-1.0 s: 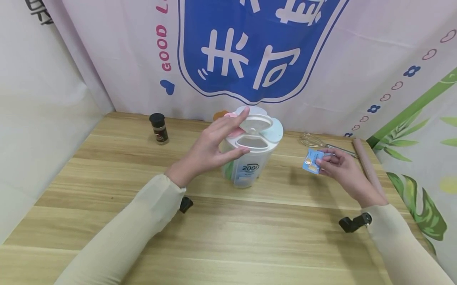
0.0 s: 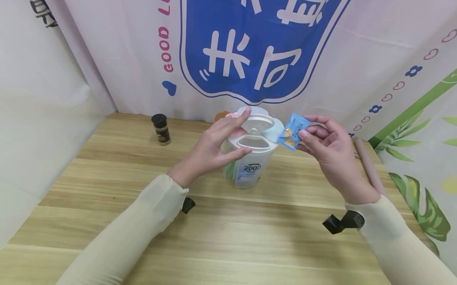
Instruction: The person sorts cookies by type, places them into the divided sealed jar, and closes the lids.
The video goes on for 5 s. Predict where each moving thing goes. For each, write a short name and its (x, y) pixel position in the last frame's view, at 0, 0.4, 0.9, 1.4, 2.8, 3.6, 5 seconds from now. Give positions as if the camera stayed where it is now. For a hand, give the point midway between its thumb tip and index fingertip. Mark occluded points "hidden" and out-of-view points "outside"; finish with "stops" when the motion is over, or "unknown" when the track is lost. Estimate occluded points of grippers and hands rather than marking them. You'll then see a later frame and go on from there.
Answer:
blue cookie packet: (293, 131) (276, 130) (266, 131) (257, 142) hidden hidden hidden
right hand: (295, 127) (279, 124) (271, 129) (257, 142) (255, 151) (296, 158) (326, 164)

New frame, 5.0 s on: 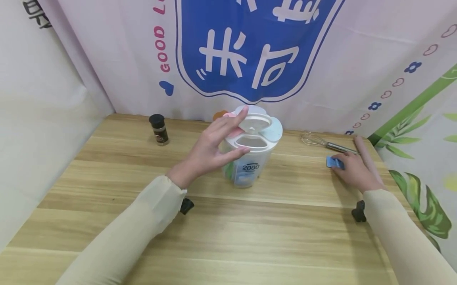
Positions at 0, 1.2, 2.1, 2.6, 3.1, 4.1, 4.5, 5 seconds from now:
blue cookie packet: (335, 162) (335, 164) (341, 164) (350, 161) (339, 158) (310, 131) (297, 127) (277, 127)
right hand: (325, 162) (326, 162) (330, 161) (341, 159) (334, 154) (308, 130) (296, 126) (278, 125)

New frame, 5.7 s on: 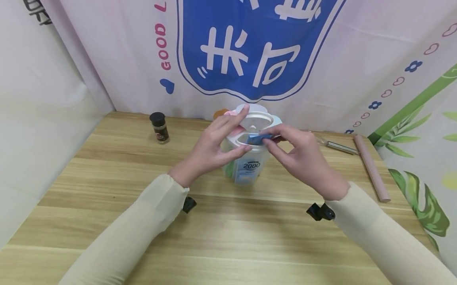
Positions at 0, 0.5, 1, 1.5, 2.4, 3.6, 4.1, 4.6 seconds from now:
white flip lid of the divided jar: (256, 121) (256, 121) (256, 121) (256, 121) (254, 121) (257, 126) (255, 132) (255, 137)
left hand: (242, 128) (242, 129) (242, 129) (242, 129) (240, 124) (242, 124) (240, 133) (240, 138)
right hand: (258, 140) (254, 145) (255, 147) (267, 131) (262, 119) (262, 128) (261, 138) (261, 144)

